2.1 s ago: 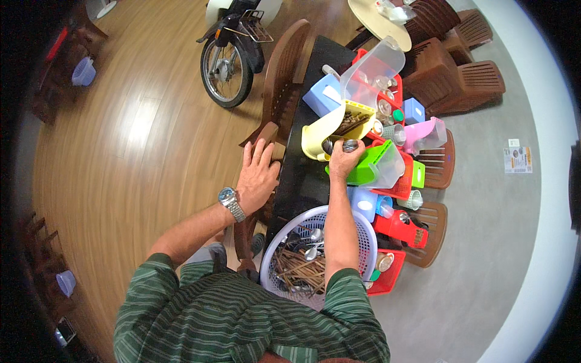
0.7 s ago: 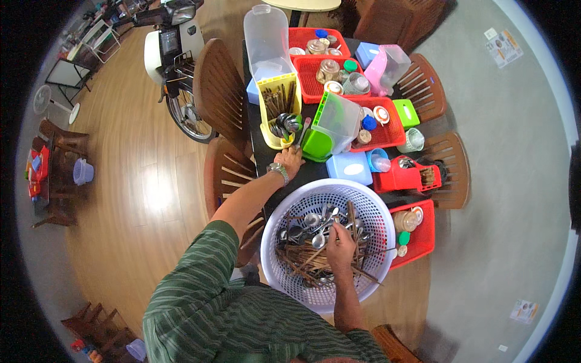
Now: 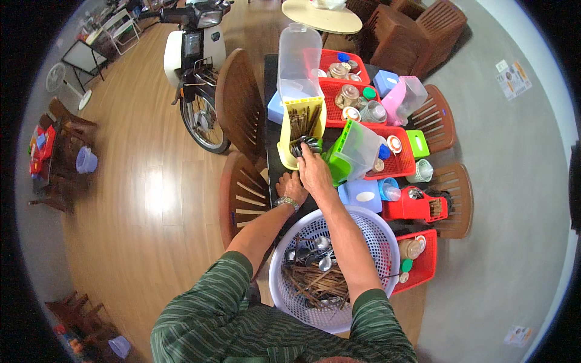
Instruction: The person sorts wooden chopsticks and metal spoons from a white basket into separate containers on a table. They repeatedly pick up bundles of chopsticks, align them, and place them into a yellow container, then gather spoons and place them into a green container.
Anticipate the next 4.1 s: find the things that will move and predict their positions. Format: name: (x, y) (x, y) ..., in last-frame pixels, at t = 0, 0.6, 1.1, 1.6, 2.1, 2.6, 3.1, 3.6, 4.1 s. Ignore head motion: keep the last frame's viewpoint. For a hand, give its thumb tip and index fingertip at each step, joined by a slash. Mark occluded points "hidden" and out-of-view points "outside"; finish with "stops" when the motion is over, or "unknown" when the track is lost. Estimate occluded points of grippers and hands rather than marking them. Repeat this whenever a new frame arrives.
single metal spoon: (309, 169) (302, 182) (257, 167) (309, 125) hidden hidden hidden hidden hidden
bunch of metal spoons: hidden hidden hidden hidden hidden hidden (343, 240) (338, 223) (307, 249)
left hand: (303, 185)/(296, 177) (306, 186)/(302, 180) (263, 174)/(257, 167) (310, 133)/(305, 123) (303, 153)/(306, 128) (288, 153)/(293, 131) (286, 229)/(285, 208) (274, 280)/(276, 261) (276, 278)/(278, 260)
right hand: (300, 159)/(305, 148) (302, 147)/(303, 149) (356, 206)/(350, 205) (361, 248)/(353, 250) (358, 252)/(350, 255) (395, 264)/(387, 264) (350, 249)/(352, 241) (327, 229)/(333, 226) (317, 257)/(311, 245)

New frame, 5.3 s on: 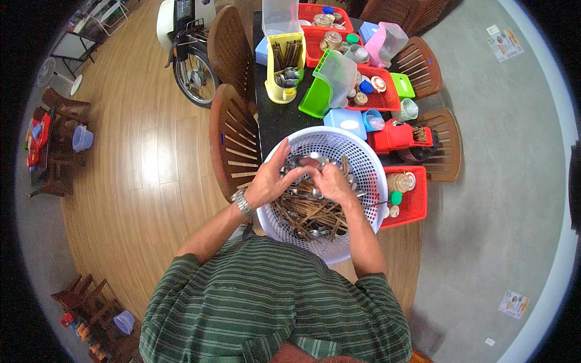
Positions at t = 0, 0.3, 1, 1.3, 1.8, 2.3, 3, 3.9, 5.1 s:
bunch of metal spoons: (313, 164) (311, 167) (323, 155) (313, 154) (299, 131) (300, 68) (295, 70) (292, 80) (286, 80)
left hand: (297, 170)/(291, 148) (299, 161)/(300, 150) (300, 170)/(284, 139) (301, 183)/(298, 184) (277, 136)/(274, 134) (291, 100)/(286, 77) (288, 97)/(290, 80) (287, 96)/(284, 80) (280, 88)/(268, 60)
right hand: (307, 168)/(304, 168) (304, 172)/(311, 161) (306, 149)/(303, 155) (319, 130)/(311, 140) (300, 138)/(303, 122) (307, 71)/(312, 70) (303, 69)/(310, 66) (295, 77)/(297, 74) (289, 94)/(307, 85)

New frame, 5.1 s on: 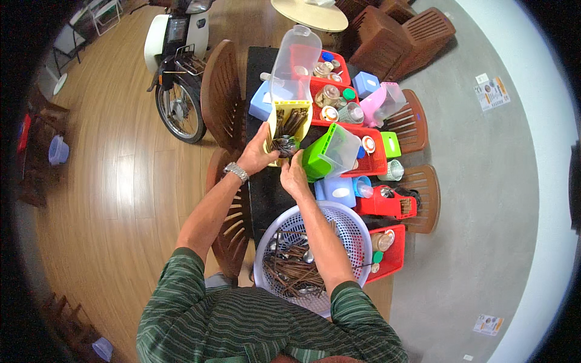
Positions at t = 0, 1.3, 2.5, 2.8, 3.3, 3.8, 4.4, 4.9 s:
white perforated plastic basket: (312, 259) (312, 259) (310, 259) (309, 260) (310, 257) (306, 256) (305, 249) (314, 260)
yellow utensil holder with clear lid: (289, 130) (288, 133) (285, 133) (280, 139) stops
left hand: (276, 153)/(265, 118) (283, 106)/(298, 90) (285, 166)/(300, 152) (280, 169)/(289, 161) (275, 220)/(268, 198) (259, 249)/(251, 236) (263, 247)/(262, 236) (271, 256)/(273, 246)
right hand: (284, 159)/(302, 148) (328, 231)/(335, 223) (350, 252)/(355, 246) (350, 255)/(354, 250) (377, 271)/(379, 267) (349, 298)/(349, 300) (328, 285)/(329, 276) (326, 294)/(328, 286)

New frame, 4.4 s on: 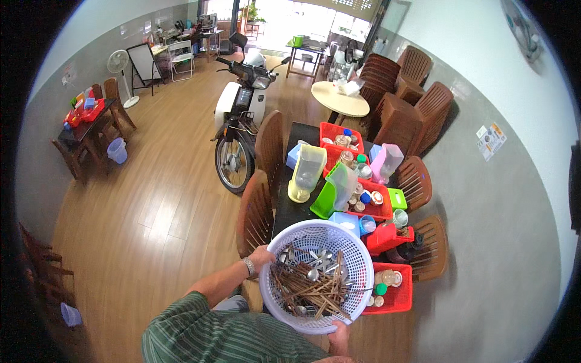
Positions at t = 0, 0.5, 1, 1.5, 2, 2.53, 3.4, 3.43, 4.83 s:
white perforated plastic basket: (316, 276) (320, 281) (288, 267) (169, 237) (103, 200) (85, 170) (84, 146) (84, 145) (88, 133)
red tray with blue tissue box and jars: (92, 110) (92, 110) (92, 110) (92, 110) (92, 110) (92, 110) (92, 110) (92, 110) (109, 104)
left hand: (276, 260)/(278, 252) (281, 263)/(285, 256) (224, 271)/(230, 258) (127, 253)/(130, 244) (84, 225)/(86, 221) (70, 194)/(69, 191) (72, 165)/(73, 163) (72, 165)/(73, 163) (76, 154)/(77, 154)
right hand: (334, 319)/(336, 312) (327, 316)/(331, 308) (321, 300)/(322, 289) (232, 259)/(232, 246) (141, 196)/(142, 192) (111, 161)/(111, 159) (101, 138)/(101, 137) (100, 137)/(101, 137) (121, 109)/(121, 111)

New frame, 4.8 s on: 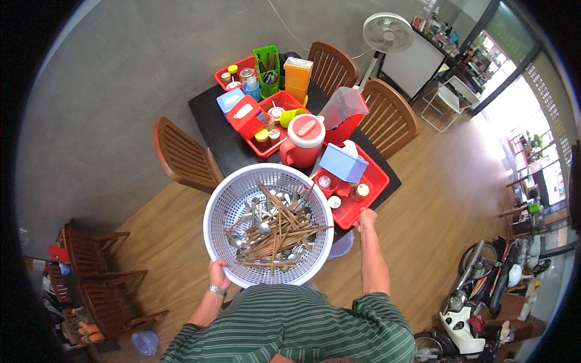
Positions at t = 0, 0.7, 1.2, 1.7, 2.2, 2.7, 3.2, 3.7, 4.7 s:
white perforated plastic basket: (269, 227) (276, 224) (274, 215) (272, 201) (274, 206) (274, 215) (275, 221) (270, 223) (270, 223)
red utensil holder with clear lid: (343, 115) (343, 115) (343, 115) (343, 115) (343, 115) (341, 122) (329, 108) (342, 123) (341, 139)
red tray with blue tissue box and jars: (349, 186) (357, 177) (342, 163) stops
left hand: (224, 263)/(223, 251) (234, 263)/(232, 252) (215, 240)/(204, 231) (231, 130)/(237, 124) (293, 98)/(296, 96) (319, 114)/(320, 122) (326, 69)/(332, 69) (347, 106)/(355, 86) (326, 140)/(342, 123)
right hand: (360, 205)/(358, 207) (375, 198)/(376, 202) (357, 229)/(368, 233) (313, 244)/(334, 240) (311, 253)/(331, 251) (304, 264)/(323, 264) (302, 269)/(322, 268) (304, 267)/(324, 269) (357, 172)/(381, 173)

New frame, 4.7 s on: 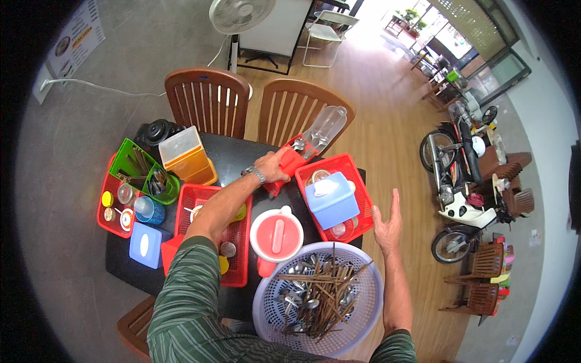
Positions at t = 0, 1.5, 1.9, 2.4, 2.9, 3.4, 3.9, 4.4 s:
red utensil holder with clear lid: (290, 161) (288, 160) (288, 162) (288, 160) (288, 155) (284, 159) (281, 163) (278, 168)
pair of metal spoons: (317, 140) (318, 127) (320, 128) (324, 122) (343, 106) (318, 118) (304, 139) (303, 162)
left hand: (288, 182)/(286, 146) (282, 189)/(278, 159) (282, 191)/(277, 162) (283, 190)/(277, 163) (281, 189)/(272, 167) (276, 196)/(265, 188) (269, 200)/(263, 194) (275, 184)/(265, 160)
right hand: (374, 208)/(395, 190) (310, 134)/(317, 133) (316, 138)/(318, 137) (329, 127)/(328, 123) (330, 117)/(324, 123) (311, 133)/(309, 124) (295, 144)/(291, 143) (291, 161)/(292, 161)

